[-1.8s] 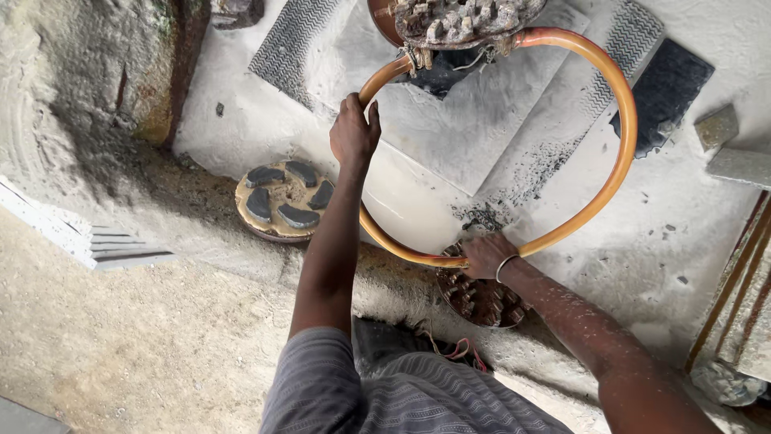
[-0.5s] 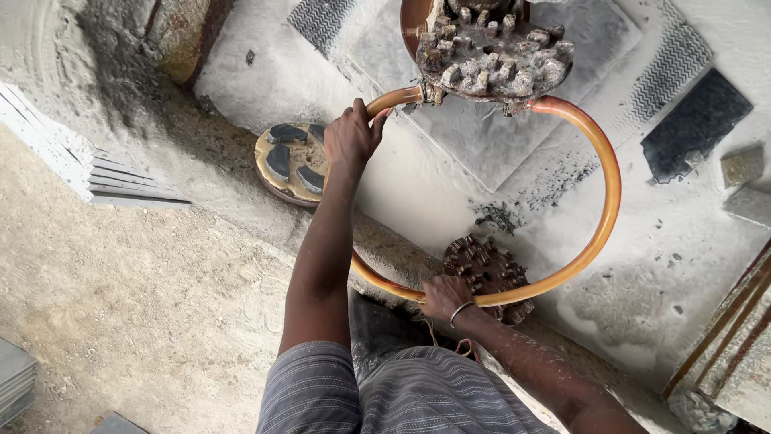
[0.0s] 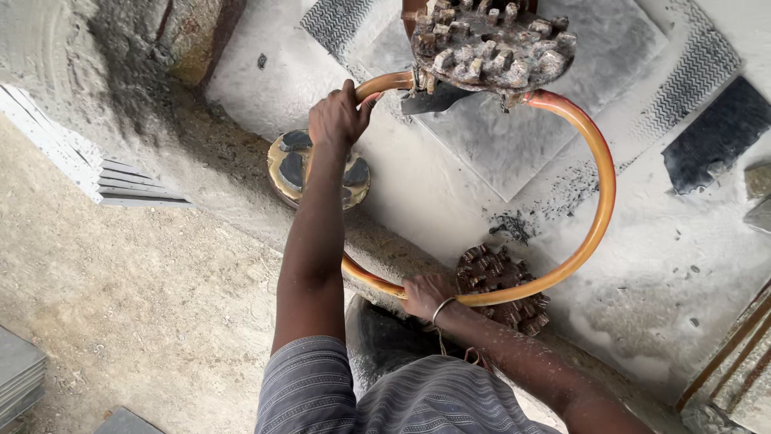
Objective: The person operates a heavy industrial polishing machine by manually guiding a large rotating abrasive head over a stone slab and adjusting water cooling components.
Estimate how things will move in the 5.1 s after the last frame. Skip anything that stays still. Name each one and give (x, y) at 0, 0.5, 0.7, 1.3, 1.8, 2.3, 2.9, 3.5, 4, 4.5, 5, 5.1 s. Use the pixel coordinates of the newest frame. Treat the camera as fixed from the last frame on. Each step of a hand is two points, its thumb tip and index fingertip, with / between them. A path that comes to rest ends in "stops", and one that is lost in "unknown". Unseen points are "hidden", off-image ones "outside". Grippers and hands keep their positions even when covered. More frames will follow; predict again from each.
stone polishing machine with orange ring handle: (488, 58) (479, 12) outside outside outside outside outside (570, 73) (613, 54) (622, 33) outside outside
left hand: (380, 93)/(352, 97) (370, 44)/(344, 48) (381, 24)/(356, 27) outside/(387, 3) outside outside (424, 36)/(403, 46) (468, 126)/(447, 131) (516, 127)/(495, 131) (529, 105)/(509, 111) (486, 40)/(462, 51) (477, 25)/(454, 33)
right hand: (400, 297)/(412, 290) (392, 262)/(406, 259) (402, 248)/(417, 246) (432, 218)/(448, 212) (436, 213)/(451, 205) (429, 212)/(446, 205) (449, 250)/(468, 240) (500, 314)/(516, 283) (574, 306)/(580, 298) (589, 288)/(591, 281) (530, 243)/(535, 239) (519, 233)/(523, 229)

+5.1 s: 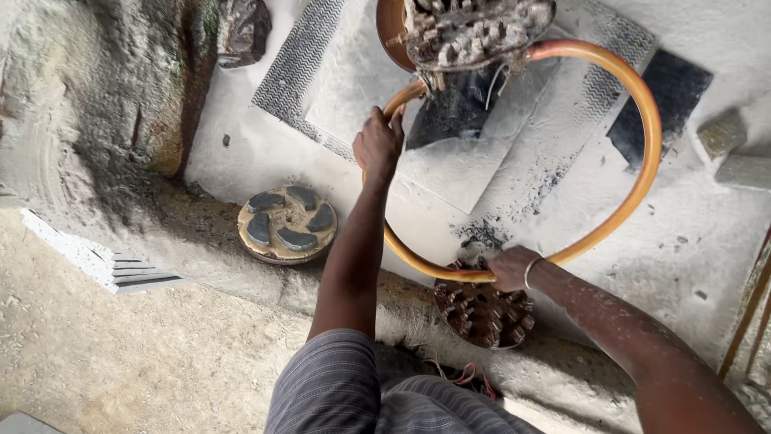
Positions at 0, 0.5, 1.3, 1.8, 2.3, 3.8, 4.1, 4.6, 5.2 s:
stone polishing machine with orange ring handle: (478, 36) outside outside (446, 46) (392, 137) (386, 193) (410, 208) (417, 210) (403, 199)
left hand: (398, 108)/(382, 117) (361, 64)/(344, 77) (357, 49)/(345, 65) (357, 116)/(342, 126) (302, 197)/(282, 205) (294, 250)/(272, 255) (320, 269)/(300, 273) (333, 277)/(309, 280) (317, 249)/(292, 250)
right hand: (496, 281)/(500, 275) (449, 249)/(460, 245) (447, 231)/(463, 226) (440, 293)/(457, 285) (382, 368)/(394, 363) (495, 249)/(515, 247) (517, 263)/(537, 263) (530, 272)/(549, 275) (514, 267)/(528, 260)

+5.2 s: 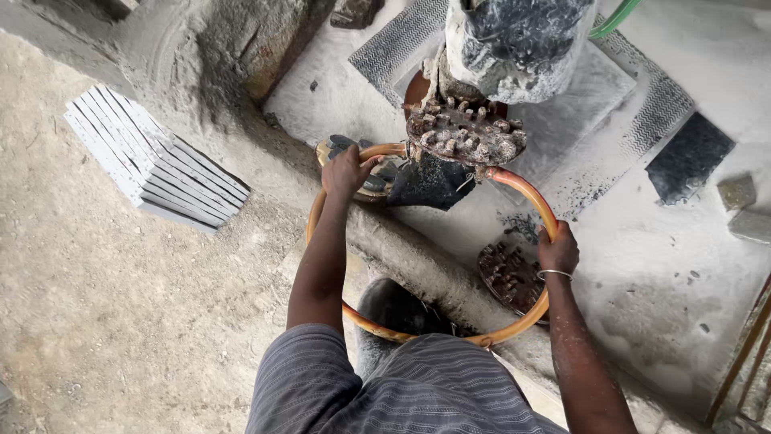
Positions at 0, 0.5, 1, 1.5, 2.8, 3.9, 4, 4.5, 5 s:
stone polishing machine with orange ring handle: (464, 135) (452, 109) (474, 137) (487, 152) (504, 68) outside outside outside outside
left hand: (382, 155)/(358, 155) (370, 143)/(344, 150) (393, 179)/(372, 180) (403, 180)/(380, 183) (419, 94)/(395, 102) (493, 8)/(473, 25) (494, 8)/(475, 25) outside/(459, 11) outside
right hand: (540, 225)/(554, 223) (541, 253)/(566, 239) (580, 281)/(587, 285) (569, 298)/(577, 309) (558, 246)/(563, 256) (642, 138)/(661, 144) (644, 136)/(663, 143) (597, 147)/(630, 142) (441, 154)/(456, 156)

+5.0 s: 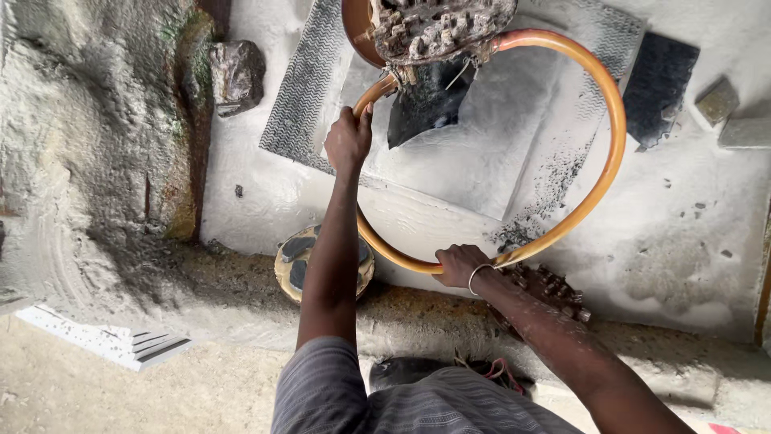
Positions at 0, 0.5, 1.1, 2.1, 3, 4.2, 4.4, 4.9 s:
stone polishing machine with orange ring handle: (442, 31) (444, 63) (491, 105) (575, 118) (575, 115) (484, 65) (458, 50) (420, 14)
left hand: (371, 103)/(356, 121) (371, 136)/(357, 150) (440, 188)/(411, 193) (525, 209)/(514, 206) (553, 198)/(541, 198) (429, 154)/(416, 152) (403, 142)/(389, 139) (361, 113)/(348, 115)
right hand: (434, 277)/(450, 267) (439, 301)/(453, 291) (492, 336)/(507, 320) (635, 280)/(640, 304) (596, 317)/(616, 315) (451, 282)/(467, 282) (415, 274)/(436, 272) (385, 253)/(402, 249)

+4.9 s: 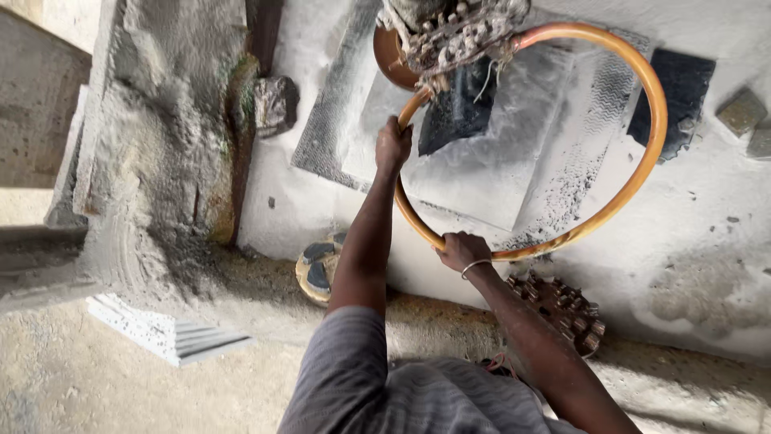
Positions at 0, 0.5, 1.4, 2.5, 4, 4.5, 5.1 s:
stone polishing machine with orange ring handle: (463, 39) (458, 41) (574, 70) (597, 58) (609, 61) (606, 53) (594, 52)
left hand: (413, 125)/(401, 128) (413, 125)/(407, 126) (551, 201)/(535, 181) outside unknown
right hand: (434, 252)/(450, 250) (456, 252)/(464, 246) (636, 265)/(641, 261) (615, 225)/(644, 213) (648, 216)/(648, 227) (653, 204)/(660, 211) (625, 201)/(650, 193)

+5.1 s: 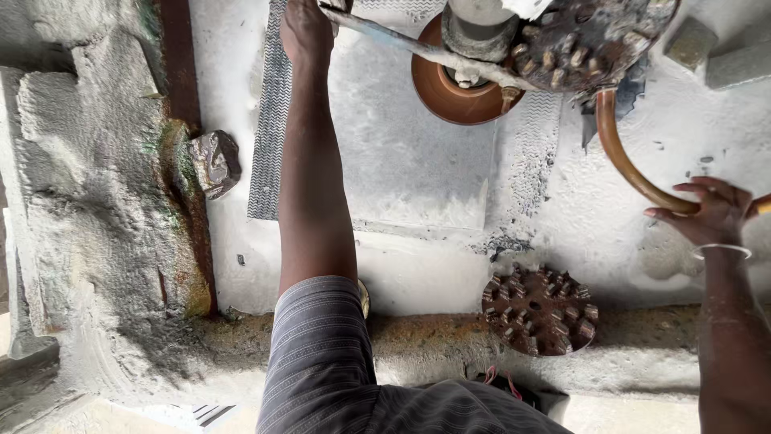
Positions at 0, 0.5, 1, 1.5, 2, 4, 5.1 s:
stone polishing machine with orange ring handle: (588, 42) (586, 100) (582, 104) (591, 73) (585, 51) (614, 79) (637, 220)
left hand: (310, 6)/(313, 18) (314, 63)/(302, 36) (322, 70)/(297, 41) (328, 53)/(301, 25) unknown
right hand: (655, 207)/(681, 194) (693, 240)/(661, 265) (665, 248)/(660, 267) (659, 221)/(657, 238) (595, 227)/(624, 242) (645, 249)/(663, 254) (599, 391)/(627, 400)

